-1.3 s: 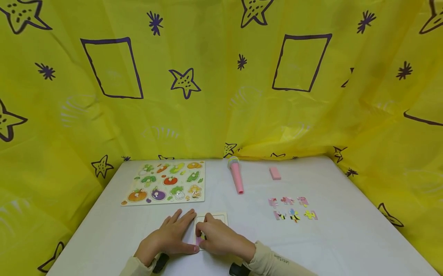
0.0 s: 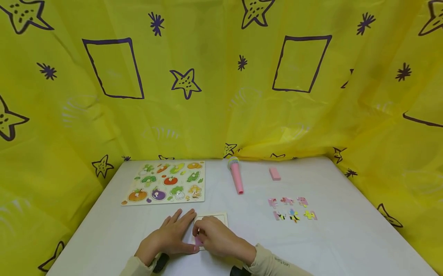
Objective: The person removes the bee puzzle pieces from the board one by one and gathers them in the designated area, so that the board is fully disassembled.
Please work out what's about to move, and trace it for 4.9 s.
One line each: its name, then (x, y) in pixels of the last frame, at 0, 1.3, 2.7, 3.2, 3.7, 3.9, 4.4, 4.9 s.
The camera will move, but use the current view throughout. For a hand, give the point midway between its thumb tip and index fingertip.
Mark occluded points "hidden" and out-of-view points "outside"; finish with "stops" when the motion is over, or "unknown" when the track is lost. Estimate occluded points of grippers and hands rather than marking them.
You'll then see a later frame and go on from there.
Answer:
pink bee puzzle corner piece with stripes: (199, 240) (238, 227) (280, 224) (284, 227) (285, 230) stops
right hand: (200, 239) (238, 226) (281, 224) (287, 226) (287, 230) stops

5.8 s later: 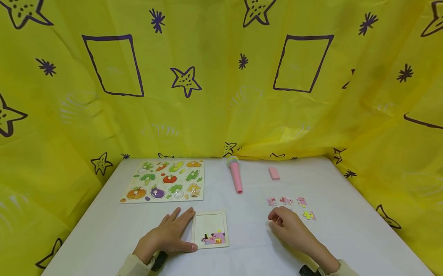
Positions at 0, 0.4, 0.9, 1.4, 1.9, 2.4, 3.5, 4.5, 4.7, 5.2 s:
pink bee puzzle edge piece with black markings: (208, 238) (208, 238) (208, 238) (208, 238) (208, 239) (208, 238) (208, 238) (210, 236) (217, 235) (243, 227)
right hand: (273, 224) (248, 227) (224, 233) (215, 238) (212, 243) (211, 242) (210, 240) (212, 236) (219, 235) (246, 228)

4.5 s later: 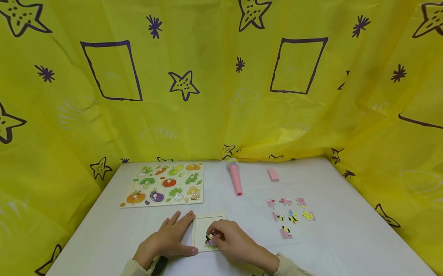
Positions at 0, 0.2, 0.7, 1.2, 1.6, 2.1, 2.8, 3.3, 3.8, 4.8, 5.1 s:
pink bee puzzle edge piece with black markings: (210, 238) (217, 238) (243, 229) (264, 223) (282, 221) (297, 224) (302, 228) stops
right hand: (212, 239) (219, 237) (246, 229) (268, 224) (288, 221) (302, 222) (307, 227) (306, 226) (306, 228) (306, 228) (298, 219)

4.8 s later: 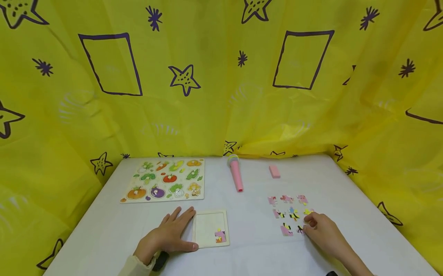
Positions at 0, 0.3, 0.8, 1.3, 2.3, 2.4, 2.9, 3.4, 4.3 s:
pink bee puzzle corner piece with orange patch: (220, 236) (220, 236) (220, 236) (220, 236) (220, 235) (220, 235) (220, 235) (220, 233) (241, 229)
right hand: (307, 225) (299, 217) (264, 216) (234, 225) (221, 238) (221, 238) (220, 240) (220, 239) (244, 224)

